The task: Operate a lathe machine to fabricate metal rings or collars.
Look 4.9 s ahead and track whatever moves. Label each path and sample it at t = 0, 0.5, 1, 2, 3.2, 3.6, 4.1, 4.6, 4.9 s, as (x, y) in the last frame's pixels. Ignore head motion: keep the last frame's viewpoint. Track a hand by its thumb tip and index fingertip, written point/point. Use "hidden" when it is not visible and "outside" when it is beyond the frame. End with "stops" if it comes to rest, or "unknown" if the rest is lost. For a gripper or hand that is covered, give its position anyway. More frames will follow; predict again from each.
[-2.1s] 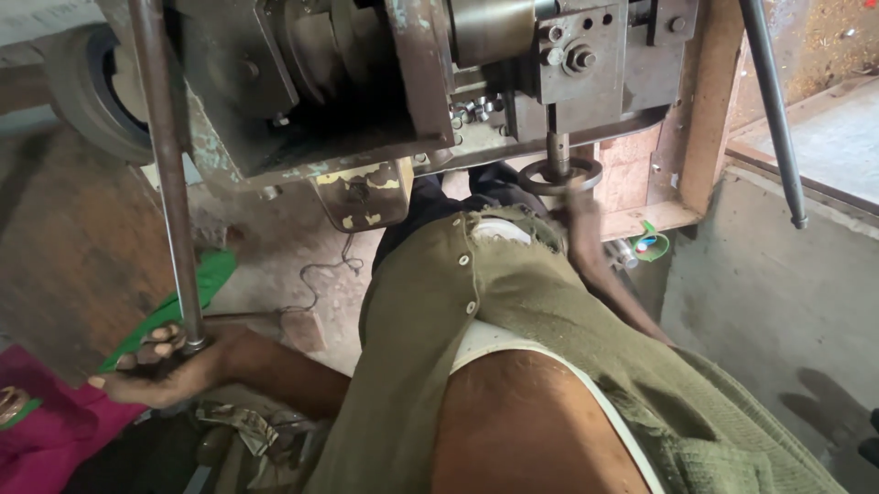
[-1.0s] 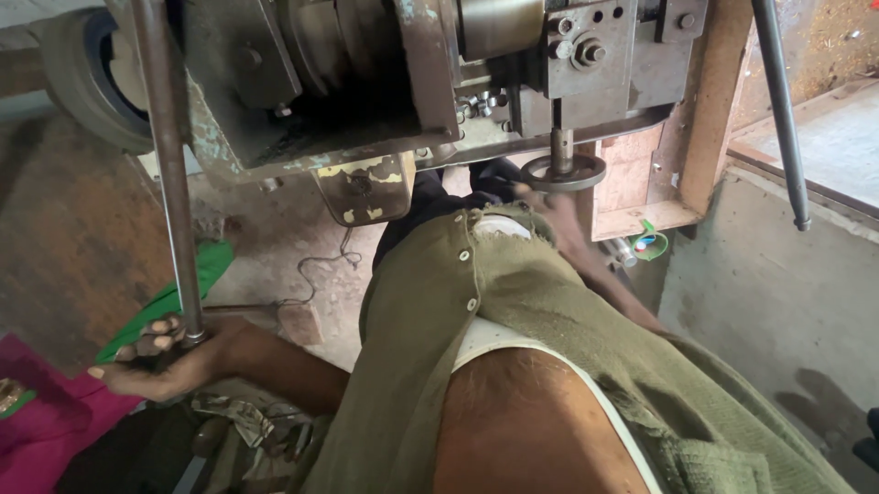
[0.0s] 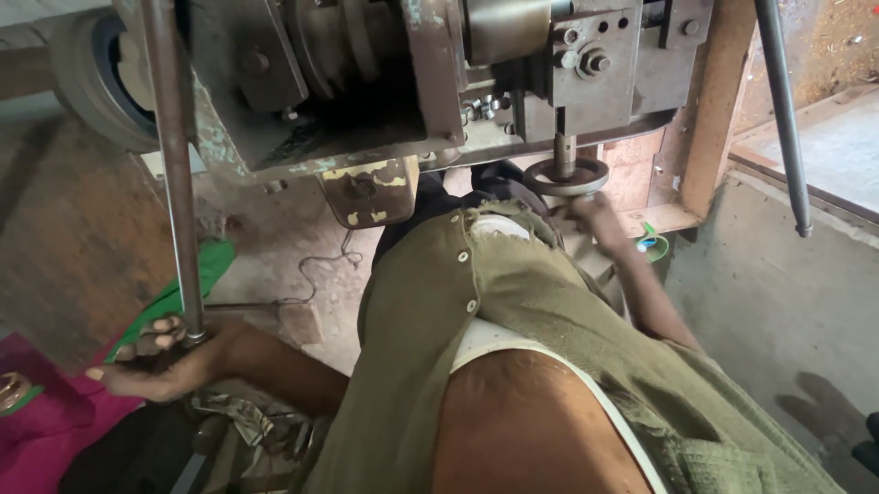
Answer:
left hand: (111, 386)/(116, 341) (107, 378)/(130, 342) (125, 362)/(116, 345) (131, 352)/(113, 356) (161, 332)/(98, 371) (139, 346)/(101, 360) (122, 375)/(95, 351) (180, 322)/(116, 377) (145, 334)/(90, 370)
right hand: (574, 199)/(569, 185) (611, 168)/(573, 171) (628, 163)/(585, 187) (533, 200)/(527, 191) (627, 166)/(579, 173) (635, 160)/(587, 186) (521, 182)/(528, 174) (531, 188)/(530, 179) (523, 193)/(526, 188)

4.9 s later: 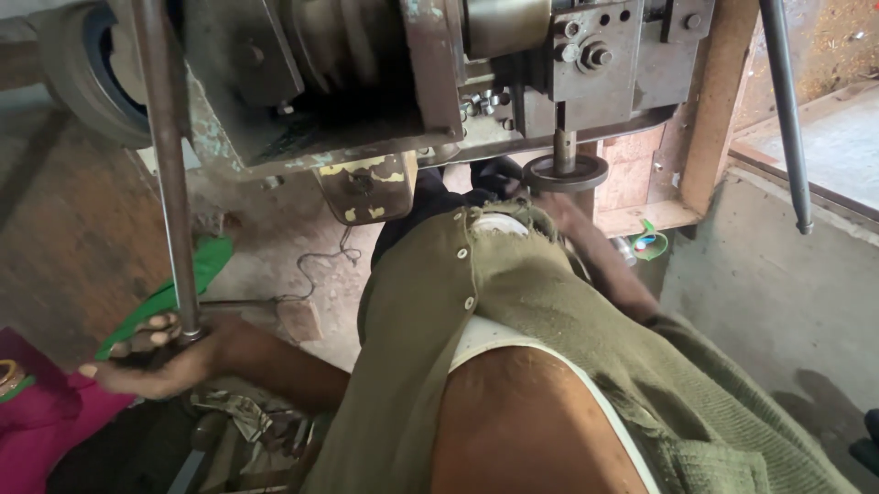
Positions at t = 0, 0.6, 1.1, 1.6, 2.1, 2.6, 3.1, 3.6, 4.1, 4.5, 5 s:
left hand: (143, 333)/(88, 369) (111, 383)/(120, 346) (157, 325)/(107, 367) (138, 345)/(112, 345) (132, 370)/(129, 337) (149, 330)/(94, 369) (146, 353)/(108, 361) (158, 360)/(103, 363) (152, 339)/(94, 374) (158, 326)/(103, 369) (155, 338)/(101, 370)
right hand: (524, 191)/(528, 186) (604, 169)/(574, 174) (644, 158)/(594, 179) (559, 175)/(555, 171) (538, 190)/(531, 182) (561, 195)/(549, 189) (608, 170)/(576, 177) (639, 156)/(589, 176) (525, 182)/(535, 172) (567, 204)/(559, 203) (528, 187)/(533, 182)

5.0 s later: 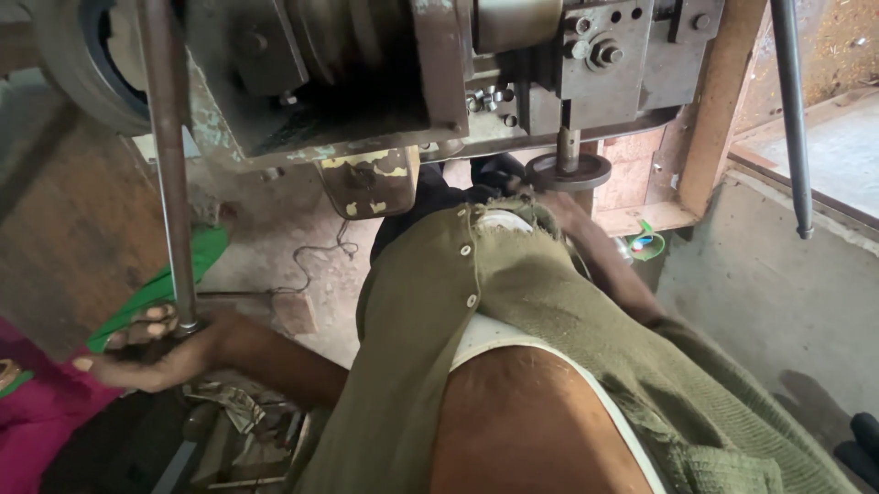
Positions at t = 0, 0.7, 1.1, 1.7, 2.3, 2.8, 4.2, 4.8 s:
long brownish steel lathe lever: (172, 163) (181, 164) (177, 163) (180, 167) (198, 167) (179, 164) (175, 160) (190, 162)
left hand: (145, 330)/(89, 362) (130, 340)/(87, 356) (135, 351)/(112, 341) (136, 334)/(92, 359) (160, 331)/(138, 337) (158, 319)/(98, 361) (165, 312)/(101, 358) (146, 322)/(120, 337)
right hand: (528, 186)/(532, 181) (632, 163)/(590, 162) (643, 159)/(595, 186) (542, 176)/(542, 170) (557, 185)/(544, 173) (580, 179)/(579, 164) (538, 174)/(540, 172) (552, 180)/(546, 170)

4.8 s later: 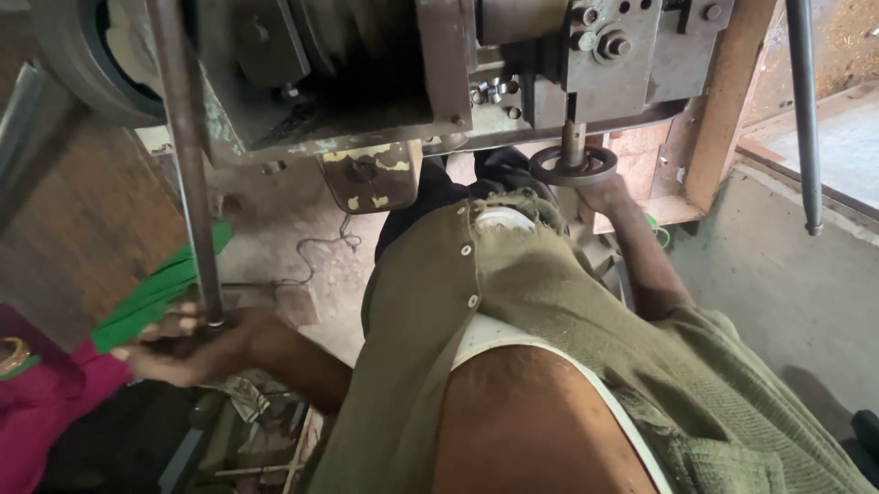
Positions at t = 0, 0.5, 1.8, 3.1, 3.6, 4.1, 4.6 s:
long brownish steel lathe lever: (190, 158) (179, 159) (189, 166) (170, 158) stops
left hand: (146, 318)/(121, 332) (158, 322)/(96, 352) (149, 320)/(110, 342) (99, 369)/(115, 327) (152, 333)/(93, 356) (120, 360)/(124, 329) (117, 348)/(128, 338)
right hand: (554, 177)/(548, 166) (547, 180)/(549, 165) (533, 178)/(541, 172) (538, 190)/(539, 175) (641, 159)/(589, 178) (623, 162)/(585, 181) (589, 184)/(575, 189)

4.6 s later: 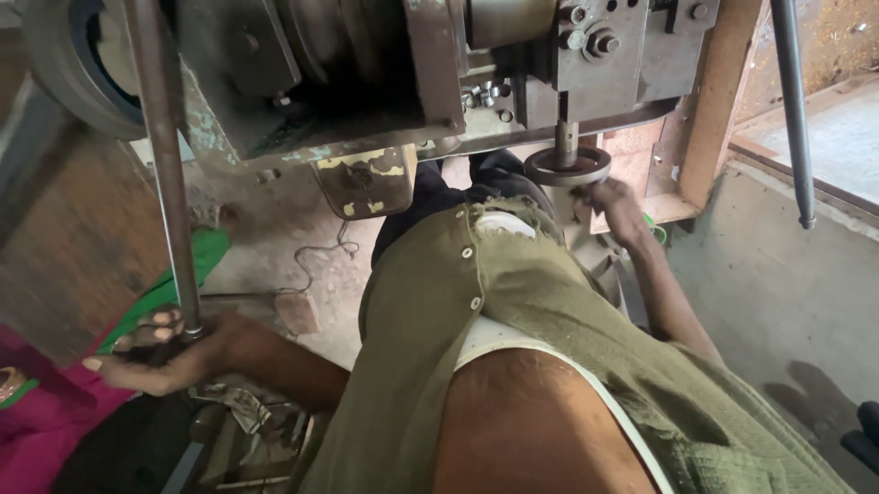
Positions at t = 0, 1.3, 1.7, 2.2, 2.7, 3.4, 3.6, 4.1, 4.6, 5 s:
left hand: (115, 356)/(127, 347) (161, 313)/(102, 363) (164, 316)/(98, 361) (156, 317)/(93, 355) (174, 319)/(116, 359) (169, 319)/(95, 368) (169, 316)/(100, 367) (158, 320)/(96, 364) (163, 321)/(95, 364) (169, 323)/(103, 370)
right hand: (586, 182)/(573, 187) (639, 157)/(591, 168) (644, 150)/(594, 173) (529, 178)/(532, 175) (536, 186)/(536, 179) (545, 182)/(546, 173) (584, 174)/(566, 183) (642, 150)/(592, 168) (585, 169)/(566, 168) (592, 188)/(577, 187)

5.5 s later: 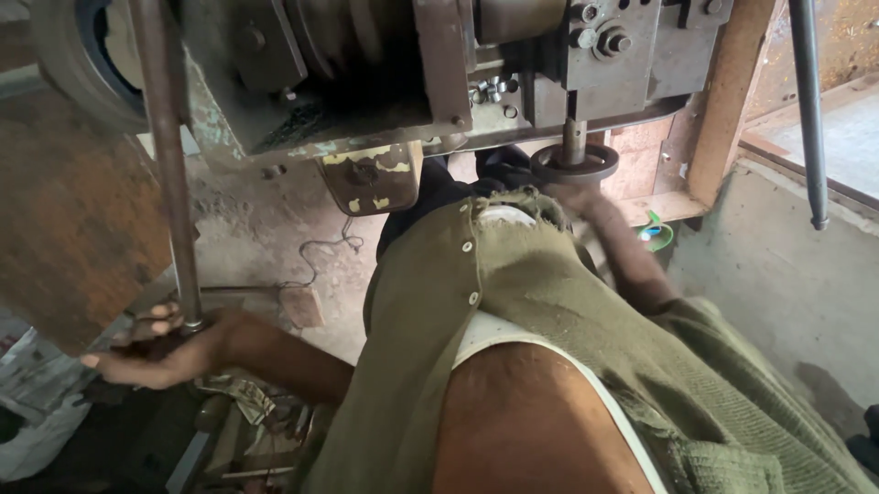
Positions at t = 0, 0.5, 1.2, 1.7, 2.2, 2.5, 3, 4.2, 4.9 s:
long brownish steel lathe lever: (170, 159) (173, 162) (171, 160) (167, 162) (187, 170) (166, 168) stops
left hand: (165, 310)/(104, 349) (140, 336)/(87, 360) (150, 333)/(96, 366) (153, 340)/(94, 367) (166, 317)/(119, 362) (138, 344)/(78, 370) (155, 322)/(93, 363) (164, 311)/(106, 360) (146, 317)/(84, 359)
right hand: (534, 179)/(542, 173) (549, 188)/(544, 176) (654, 149)/(596, 171) (531, 180)/(531, 174) (550, 180)/(548, 171) (536, 194)/(539, 180) (582, 172)/(563, 184) (588, 173)/(580, 165) (561, 197)/(551, 186)

